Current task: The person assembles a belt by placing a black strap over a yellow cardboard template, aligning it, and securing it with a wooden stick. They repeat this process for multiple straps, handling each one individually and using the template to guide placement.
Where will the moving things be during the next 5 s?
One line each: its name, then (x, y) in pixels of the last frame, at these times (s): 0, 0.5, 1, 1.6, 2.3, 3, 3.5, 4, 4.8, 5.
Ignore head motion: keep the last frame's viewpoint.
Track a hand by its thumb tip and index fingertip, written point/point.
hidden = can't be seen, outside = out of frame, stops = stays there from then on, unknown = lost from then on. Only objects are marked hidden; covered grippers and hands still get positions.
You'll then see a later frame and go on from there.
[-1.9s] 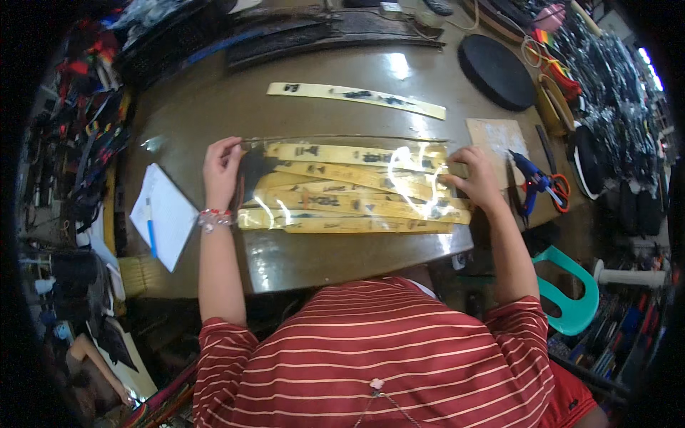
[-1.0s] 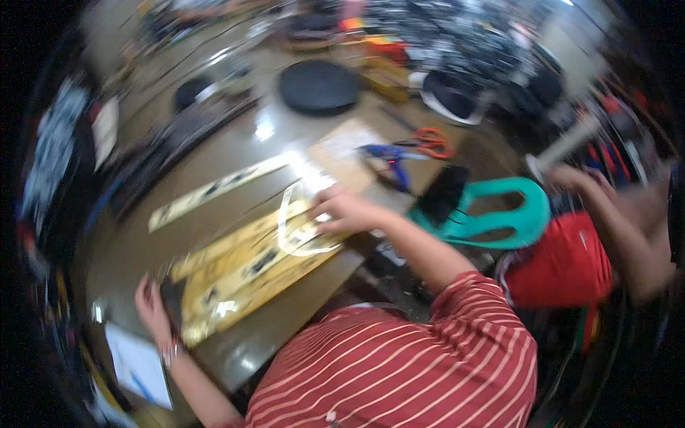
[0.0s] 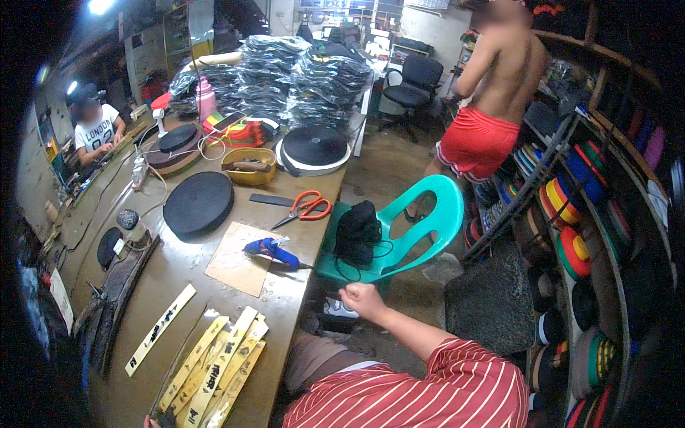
clear plastic bag of yellow templates: (212, 369) (214, 370) (209, 372) (212, 369) (211, 372) (213, 369) (209, 373) (207, 382) (170, 375) (180, 379)
green plastic chair: (396, 230) (396, 230) (393, 255) (321, 326) stops
left hand: (151, 420)/(147, 417) (151, 417)/(146, 413) (146, 419)/(142, 414) (153, 418)/(148, 415) (154, 420)/(149, 417) outside/(149, 426) (145, 424)/(146, 418) (167, 386)/(159, 375) (212, 423)/(200, 410) outside/(209, 410)
right hand: (338, 295)/(354, 300) (327, 343)/(334, 340) (397, 271)/(403, 267) (356, 340)/(351, 342) (317, 378)/(321, 366) (485, 93)/(488, 93) (246, 297)/(265, 287) (248, 344)/(259, 340) (273, 300)/(288, 309) (268, 306)/(284, 312)

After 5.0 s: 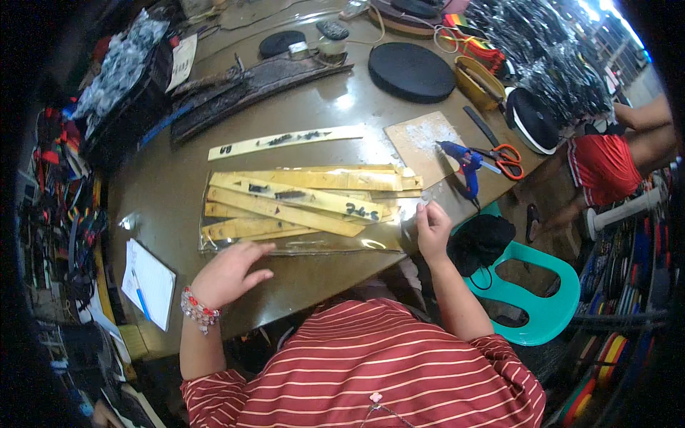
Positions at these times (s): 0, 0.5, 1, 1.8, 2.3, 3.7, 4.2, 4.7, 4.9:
clear plastic bag of yellow templates: (305, 207) (305, 209) (318, 207) (309, 200) (298, 203) (275, 212) (289, 208) (161, 76) (62, 150)
darker yellow cardboard template: hidden hidden hidden hidden (371, 211) (364, 34) (290, 138) stops
left hand: (270, 277)/(271, 247) outside/(451, 424) outside outside/(469, 422) outside (165, 283)/(160, 275) (295, 227)/(314, 207) (132, 146)/(125, 133) (58, 163)/(56, 161)
right hand: (418, 205)/(425, 221) (408, 208)/(418, 222) (396, 220)/(407, 224) (379, 240)/(364, 219) (357, 240)/(346, 225) (474, 70)/(457, 67) (431, 177)/(429, 175) (433, 182)/(431, 185) (437, 179)/(434, 184)

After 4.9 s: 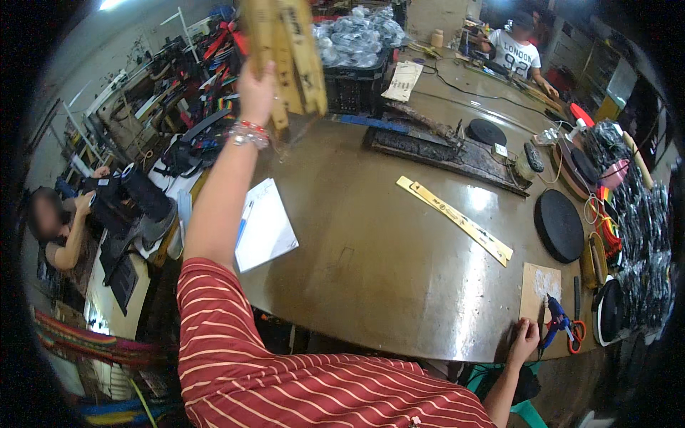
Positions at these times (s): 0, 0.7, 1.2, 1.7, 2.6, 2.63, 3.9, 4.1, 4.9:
clear plastic bag of yellow templates: (284, 53) (290, 63) stops
left hand: (272, 59)/(266, 54) (279, 68)/(271, 64) (280, 75)/(267, 67) unknown

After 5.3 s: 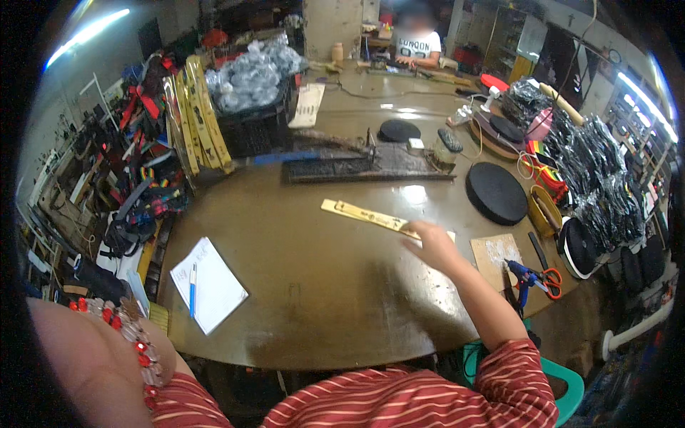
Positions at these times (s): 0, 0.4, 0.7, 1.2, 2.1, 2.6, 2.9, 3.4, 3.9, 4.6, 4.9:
pale yellow template marked B9: (383, 221) (381, 228) (383, 269) (370, 295) stops
darker yellow cardboard template: (390, 220) (376, 223) (377, 266) (245, 203) (206, 222) stops
wooden cutter board with blue blade: (369, 163) (369, 163) (369, 163) (369, 163) (369, 171) (371, 191) (368, 190) (368, 210) stops
left hand: (274, 395)/(296, 396) (352, 225)/(356, 206) (375, 282)/(376, 261) (227, 213)/(225, 207) (280, 191)/(279, 180) (273, 218)/(272, 207) (272, 217)/(271, 206) (263, 234)/(265, 224) (259, 241)/(261, 230) (254, 240)/(254, 231) (250, 240)/(249, 231)
right hand: (403, 243)/(404, 233) (411, 242)/(407, 231) (419, 272)/(412, 259) (419, 271)/(416, 253) (455, 179)/(456, 169) (462, 193)/(462, 184) (460, 188)/(462, 179) (471, 211)/(472, 201) (487, 213)/(492, 210) (542, 212)/(543, 207) (537, 227)/(541, 219)

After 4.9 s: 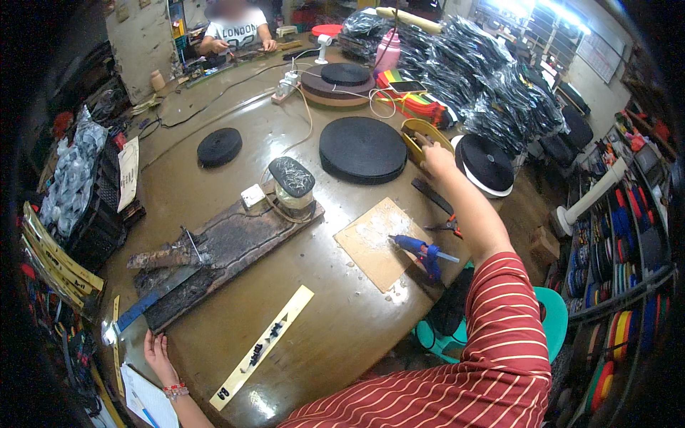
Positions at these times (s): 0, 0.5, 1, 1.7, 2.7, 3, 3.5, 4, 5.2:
large roll of black webbing: (362, 149) (362, 149) (360, 151) (351, 165) stops
black webbing strap: hidden hidden hidden (375, 193) (302, 302) (304, 304) (308, 297) (289, 296) (284, 294)
left hand: (154, 339)/(149, 329) (151, 341)/(146, 331) (154, 339)/(148, 330) (152, 337)/(151, 332) (264, 347)/(260, 342) (264, 348)/(264, 341) (258, 339)/(257, 335) (253, 334)/(251, 333) (256, 318)/(248, 313)
right hand: (424, 164)/(426, 153) (433, 153)/(437, 149) (349, 148)/(342, 142) (342, 218)/(341, 216) (277, 346)/(275, 343) (278, 344)/(278, 338) (270, 324)/(271, 320) (256, 332)/(257, 329) (351, 201)/(358, 178)

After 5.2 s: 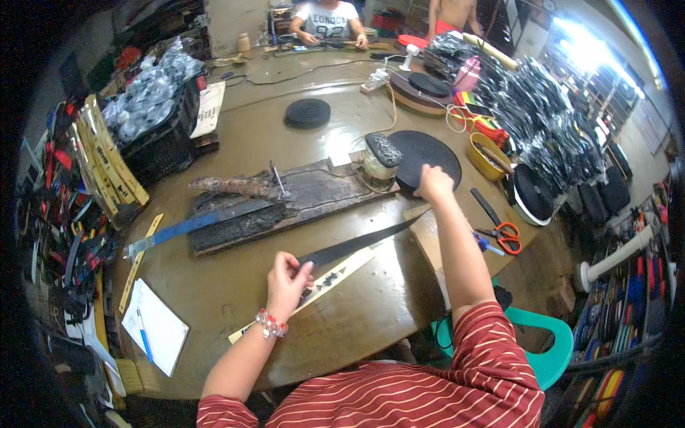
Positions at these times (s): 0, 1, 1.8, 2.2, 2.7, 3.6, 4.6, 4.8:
pale yellow template marked B9: (319, 287) (319, 287) (284, 312) (271, 346) (276, 306) (297, 272) (279, 291) (272, 296)
black webbing strap: (353, 245) (311, 274) (250, 318) stops
small wooden stick: hidden hidden hidden hidden (283, 296) (361, 253) (339, 239) (334, 244)
left hand: (309, 267)/(302, 261) (185, 326)/(186, 323) (173, 340)/(166, 326) (116, 365)/(114, 364) (106, 363)/(104, 363) (291, 283)/(286, 266) (248, 314)/(243, 293) (251, 317)/(246, 296)
right hand: (416, 192)/(427, 174) (321, 168)/(334, 153) (316, 307)/(302, 298) (300, 329)/(284, 325) (298, 299)/(286, 283) (371, 264)/(365, 256) (340, 280)/(334, 256) (337, 279)/(329, 253)

